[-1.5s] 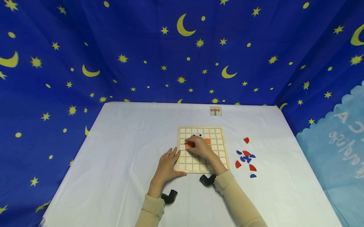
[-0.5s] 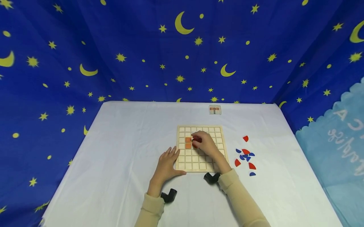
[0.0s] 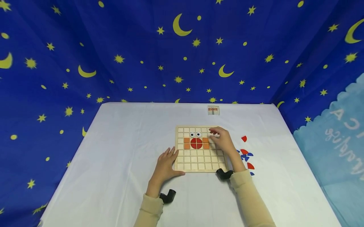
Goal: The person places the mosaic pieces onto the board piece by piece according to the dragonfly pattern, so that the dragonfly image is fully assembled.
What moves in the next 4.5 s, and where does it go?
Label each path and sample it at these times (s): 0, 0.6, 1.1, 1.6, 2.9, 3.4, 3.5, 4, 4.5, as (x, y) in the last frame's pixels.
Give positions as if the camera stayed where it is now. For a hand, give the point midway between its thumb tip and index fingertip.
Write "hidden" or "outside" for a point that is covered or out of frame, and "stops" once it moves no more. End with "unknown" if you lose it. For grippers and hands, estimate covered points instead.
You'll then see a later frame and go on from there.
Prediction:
red quarter-circle tile: (244, 139) (244, 138) (244, 138) (244, 138) (223, 136) (214, 139) (213, 140) stops
right hand: (208, 133) (227, 133) (241, 135) (242, 136) (220, 135) (211, 138) stops

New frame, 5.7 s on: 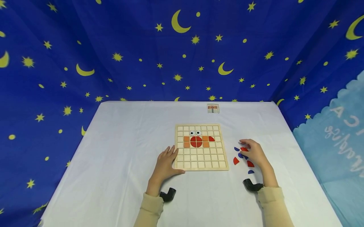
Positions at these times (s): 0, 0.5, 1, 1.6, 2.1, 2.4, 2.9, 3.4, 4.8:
red quarter-circle tile: (244, 149) (243, 149) (243, 150) (242, 146) (234, 142) (227, 141) (215, 141) (212, 143) (212, 145)
right hand: (239, 146) (240, 145) (241, 148) (239, 145) (231, 141) (223, 139) (213, 140) (208, 142) (241, 149)

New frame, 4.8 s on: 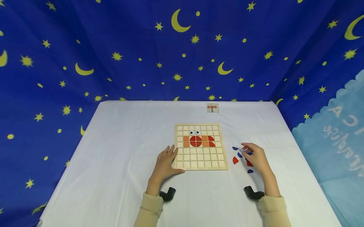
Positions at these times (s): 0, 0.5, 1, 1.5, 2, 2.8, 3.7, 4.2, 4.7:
red quarter-circle tile: (249, 163) (249, 162) (249, 161) (247, 160) (243, 157) (218, 141) (186, 137) (180, 138) (180, 138)
right hand: (241, 149) (247, 157) (248, 157) (247, 156) (244, 155) (218, 138) (185, 135) (178, 136) (177, 136)

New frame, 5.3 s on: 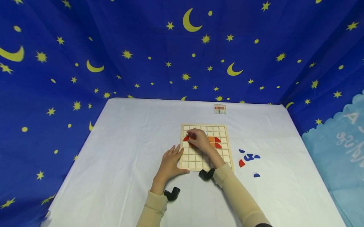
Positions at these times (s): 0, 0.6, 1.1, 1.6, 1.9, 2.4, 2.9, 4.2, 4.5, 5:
red quarter-circle tile: (242, 163) (242, 163) (242, 163) (242, 163) (242, 163) (241, 164) (241, 164) (234, 156) (224, 148) (204, 140)
right hand: (186, 136) (207, 136) (227, 141) (240, 150) (241, 157) (238, 162) (239, 163) (233, 154) (223, 146) (203, 138)

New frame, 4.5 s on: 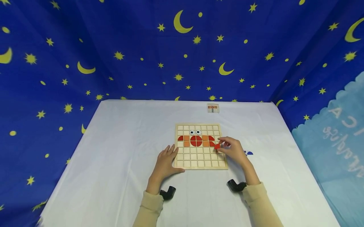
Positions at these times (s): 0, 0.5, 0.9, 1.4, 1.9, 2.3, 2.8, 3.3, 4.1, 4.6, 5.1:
red quarter-circle tile: (217, 146) (198, 139) (187, 140) (181, 142) stops
blue semicircle tile: (235, 148) (235, 148) (235, 148) (235, 148) (235, 148) (235, 148) (235, 148) (235, 149) (234, 149) (233, 149) (217, 144)
right hand: (217, 145) (197, 137) (186, 139) (178, 141) (177, 142) (181, 140) (210, 137) (230, 141) (232, 147) (231, 148) (215, 143)

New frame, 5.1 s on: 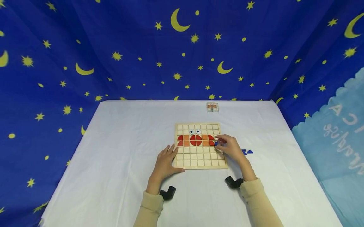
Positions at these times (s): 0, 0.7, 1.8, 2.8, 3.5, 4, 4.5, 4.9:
blue semicircle tile: (216, 144) (195, 146) (195, 149) stops
right hand: (214, 142) (192, 146) (195, 146) (240, 148) (239, 152) (235, 152) (232, 150) (232, 151)

